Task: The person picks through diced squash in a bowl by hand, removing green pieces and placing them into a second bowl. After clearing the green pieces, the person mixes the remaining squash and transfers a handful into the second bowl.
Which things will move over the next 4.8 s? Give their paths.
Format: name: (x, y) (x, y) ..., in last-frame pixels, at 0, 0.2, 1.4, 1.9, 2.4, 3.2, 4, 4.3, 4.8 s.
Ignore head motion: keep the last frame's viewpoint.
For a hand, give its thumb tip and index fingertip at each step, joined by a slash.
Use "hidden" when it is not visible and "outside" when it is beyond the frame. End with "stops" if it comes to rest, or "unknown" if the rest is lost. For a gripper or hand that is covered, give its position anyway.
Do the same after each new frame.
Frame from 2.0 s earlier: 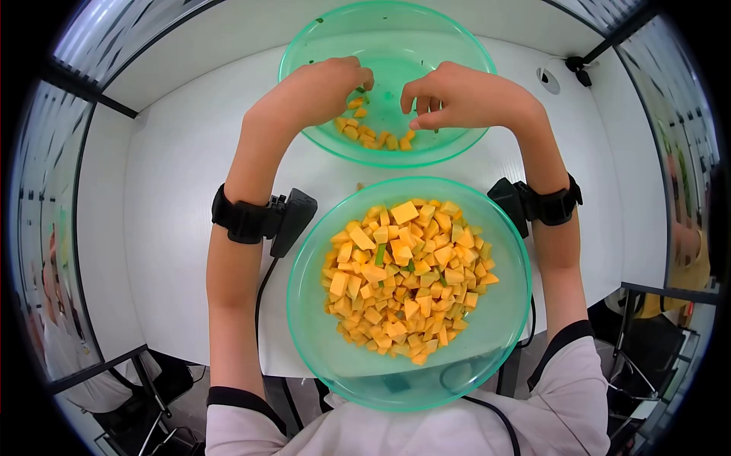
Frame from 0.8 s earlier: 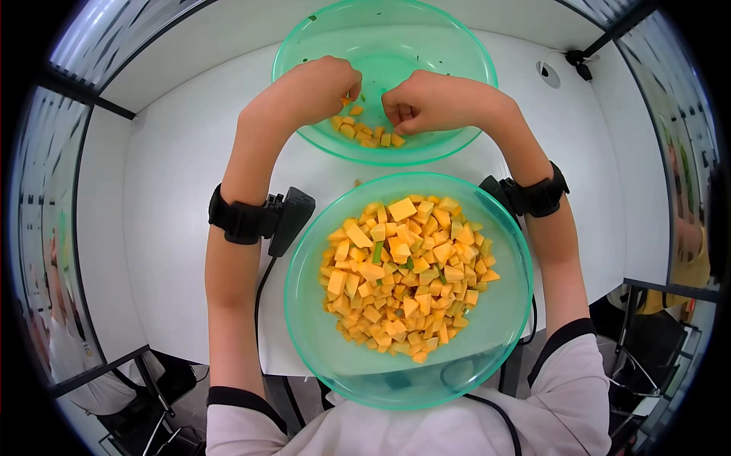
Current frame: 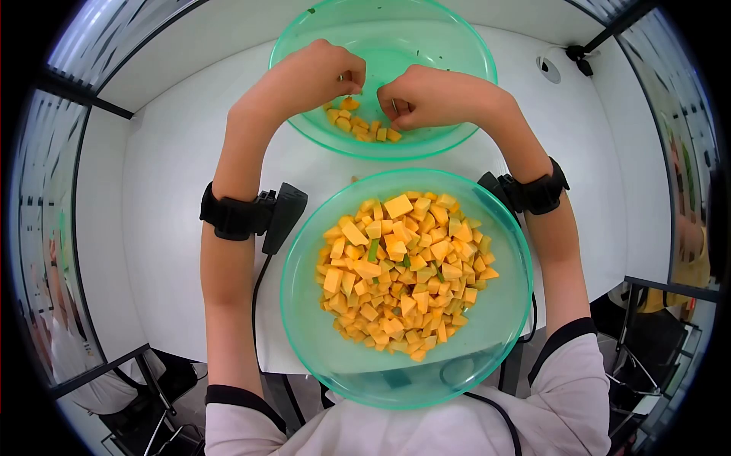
left hand: (352, 86)/(352, 87) (352, 83)/(353, 82) (343, 59)/(341, 58) (339, 66)/(339, 64) (348, 63)/(336, 66) (342, 84)/(344, 79) stops
right hand: (402, 126)/(401, 119) (402, 126)/(402, 118) (400, 126)/(401, 119) (400, 125)/(401, 118) (399, 123)/(402, 117) (411, 121)/(397, 110) (411, 81)/(425, 81) (415, 73)/(428, 79) (409, 87)/(432, 79)

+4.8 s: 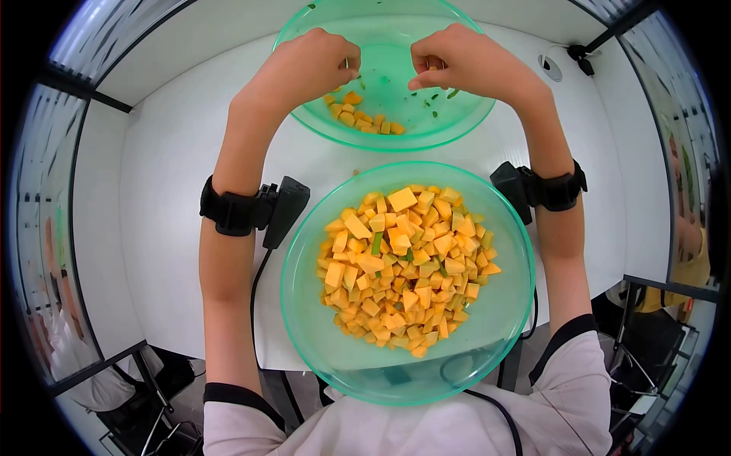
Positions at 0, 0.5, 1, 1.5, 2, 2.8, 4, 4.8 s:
orange squash cube: (352, 98) (355, 100) (348, 96) (346, 96) (399, 176) (384, 195) stops
left hand: (347, 72)/(344, 71) (345, 98)/(350, 87) (337, 90)/(343, 89) (336, 87)/(341, 87) (389, 185)/(396, 174) (333, 85)/(336, 82) (335, 82)/(356, 87) (335, 93)/(345, 86)
right hand: (413, 81)/(436, 74) (476, 222)/(455, 197) (480, 241)/(436, 215) (445, 170)/(425, 140) (445, 97)/(441, 90) (388, 107)/(380, 103) (389, 88)/(381, 94) (398, 91)/(390, 89)

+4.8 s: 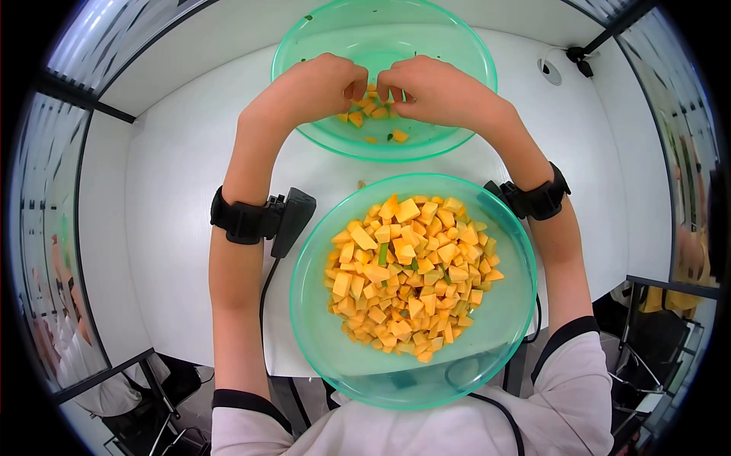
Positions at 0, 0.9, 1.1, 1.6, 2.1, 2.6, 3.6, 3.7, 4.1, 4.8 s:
left hand: (339, 105)/(348, 97) (339, 110)/(345, 97) (336, 108)/(343, 97) (338, 110)/(342, 100) (343, 108)/(340, 100) (343, 108)/(339, 99) (384, 137)/(371, 119) (381, 205)/(383, 168) (370, 91)/(366, 85) (324, 98)/(332, 95)
right hand: (401, 102)/(393, 99) (401, 111)/(392, 103) (400, 111)/(392, 105) (404, 116)/(397, 111) (401, 118)/(400, 113) (395, 110)/(399, 105) (421, 99)/(420, 93) (425, 96)/(424, 90) (418, 108)/(414, 98) (414, 119)/(417, 112)

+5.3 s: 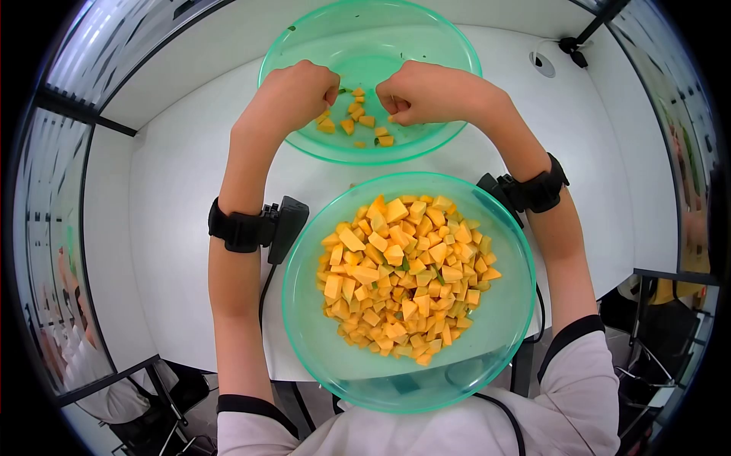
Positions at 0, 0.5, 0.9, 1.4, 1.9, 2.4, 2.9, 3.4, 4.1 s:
orange squash cube: (392, 119) (391, 114) (388, 95) hidden hidden hidden hidden hidden hidden
orange squash cube: (322, 116) (319, 120) (319, 120) (319, 121) (383, 132) hidden hidden hidden hidden
left hand: (315, 104)/(318, 101) (312, 112)/(316, 104) (313, 113)/(314, 108) (322, 102)/(321, 100) (374, 141)/(373, 124) (391, 142)/(382, 136) (343, 114)/(347, 96) (331, 115)/(340, 103) (329, 119)/(330, 111)
right hand: (402, 116)/(403, 111) (401, 110)/(403, 106) (396, 96)/(407, 87) (441, 186)/(429, 173) (394, 115)/(388, 107) (391, 136)/(378, 123) (400, 129)/(390, 125) stops

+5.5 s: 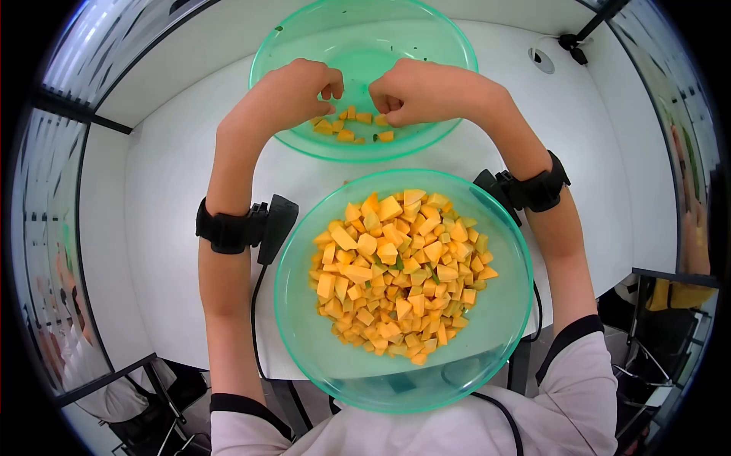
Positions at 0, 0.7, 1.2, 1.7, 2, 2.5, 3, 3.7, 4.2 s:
orange squash cube: hidden hidden (340, 114) (353, 107) (356, 108) (359, 110) (356, 109) (362, 110) hidden
left hand: (324, 107)/(328, 98) (328, 119)/(329, 111) (327, 113)/(333, 104) (337, 110)/(339, 101) (347, 110)/(345, 103) (351, 112)/(346, 106) (351, 111)/(343, 104) (352, 118)/(350, 106) (362, 151)/(362, 144)
right hand: (395, 117)/(395, 112) (387, 124)/(364, 113) (388, 117)/(378, 106) (373, 122)/(381, 107) (372, 113)/(378, 111) (383, 110)/(387, 111) (394, 104)/(403, 98) (397, 84)/(396, 82) (396, 89)/(394, 89)

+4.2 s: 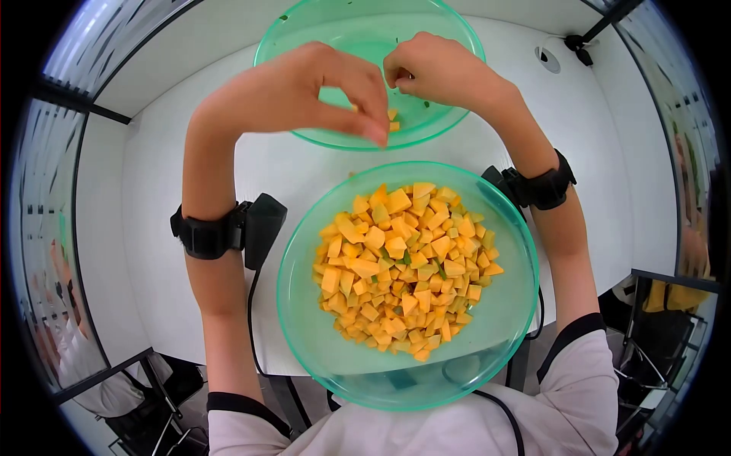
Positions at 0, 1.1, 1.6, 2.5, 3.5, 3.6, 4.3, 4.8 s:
orange squash cube: (353, 111) (353, 111) (353, 111) (353, 111) (353, 111) (353, 111) (362, 118) (371, 126)
left hand: (372, 141)/(372, 135) (326, 110)/(328, 101) (325, 110)/(328, 102) (324, 101)/(325, 99) (331, 110)/(349, 101) (329, 117)/(346, 107) (336, 141)/(352, 129) (356, 133)/(366, 115)
right hand: (405, 81)/(402, 81) (408, 69)/(390, 71) (398, 75)/(389, 75) (406, 74)/(397, 78) (400, 82)/(398, 79) (391, 89)/(387, 87) (395, 119)/(385, 108) (399, 135)/(391, 120)

